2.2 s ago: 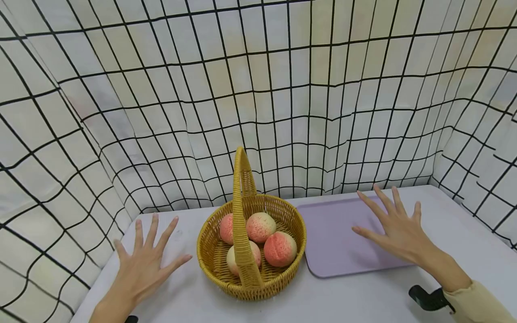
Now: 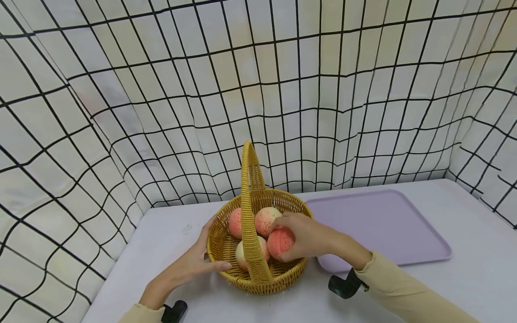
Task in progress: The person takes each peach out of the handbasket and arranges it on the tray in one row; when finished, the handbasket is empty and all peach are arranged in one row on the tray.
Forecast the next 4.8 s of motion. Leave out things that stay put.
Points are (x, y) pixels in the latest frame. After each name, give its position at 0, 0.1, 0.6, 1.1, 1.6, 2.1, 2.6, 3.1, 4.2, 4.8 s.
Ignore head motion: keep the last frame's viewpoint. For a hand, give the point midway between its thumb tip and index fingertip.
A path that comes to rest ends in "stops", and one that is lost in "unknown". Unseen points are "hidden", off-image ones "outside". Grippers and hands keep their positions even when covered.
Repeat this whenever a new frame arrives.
pink and cream peach: (281, 243) (284, 232) (329, 197) (333, 232) (337, 225) (327, 224) stops
right hand: (265, 244) (268, 231) (311, 190) (315, 223) (318, 223) (310, 224) (309, 226) (288, 211) (228, 259) (236, 258)

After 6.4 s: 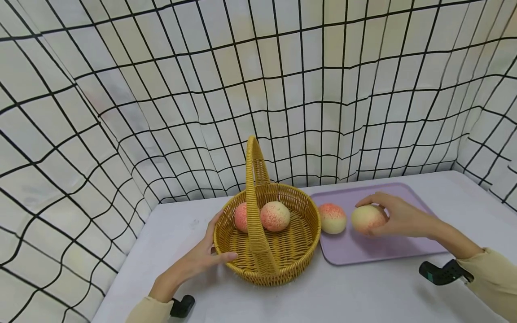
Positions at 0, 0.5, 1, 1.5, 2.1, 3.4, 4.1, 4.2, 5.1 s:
red speckled peach: (275, 216) (275, 216) (275, 216) (275, 216) (275, 216) (273, 217) (275, 231) stops
right hand: (350, 219) (345, 215) (345, 217) (342, 215) (342, 213) (258, 221) (259, 231) stops

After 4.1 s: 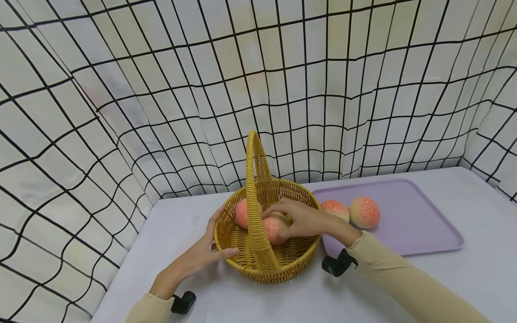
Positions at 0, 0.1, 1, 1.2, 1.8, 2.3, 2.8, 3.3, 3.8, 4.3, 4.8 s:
red speckled peach: (276, 228) (277, 228) (276, 227) (280, 227) (321, 189) (388, 185) (401, 211) (397, 209) (392, 206) stops
right hand: (260, 228) (260, 230) (259, 232) (263, 231) (303, 192) (369, 185) (384, 207) (378, 207) (373, 207) (374, 203) (330, 184)

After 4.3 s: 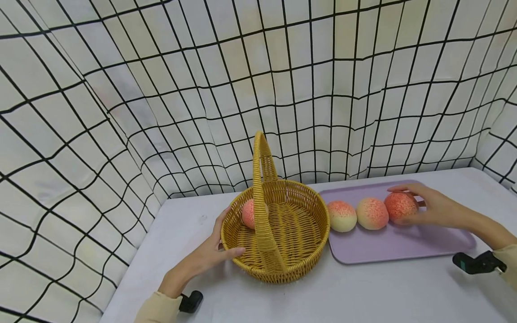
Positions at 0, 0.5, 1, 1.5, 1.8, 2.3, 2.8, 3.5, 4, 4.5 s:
mostly pink peach: (254, 214) (254, 214) (254, 214) (254, 214) (255, 213) (261, 210) (272, 203) (391, 196) (443, 194) (437, 208)
right hand: (382, 204) (337, 184) (254, 199) (237, 206) (239, 212) (246, 218) (256, 210) (371, 196) (421, 193) (415, 205)

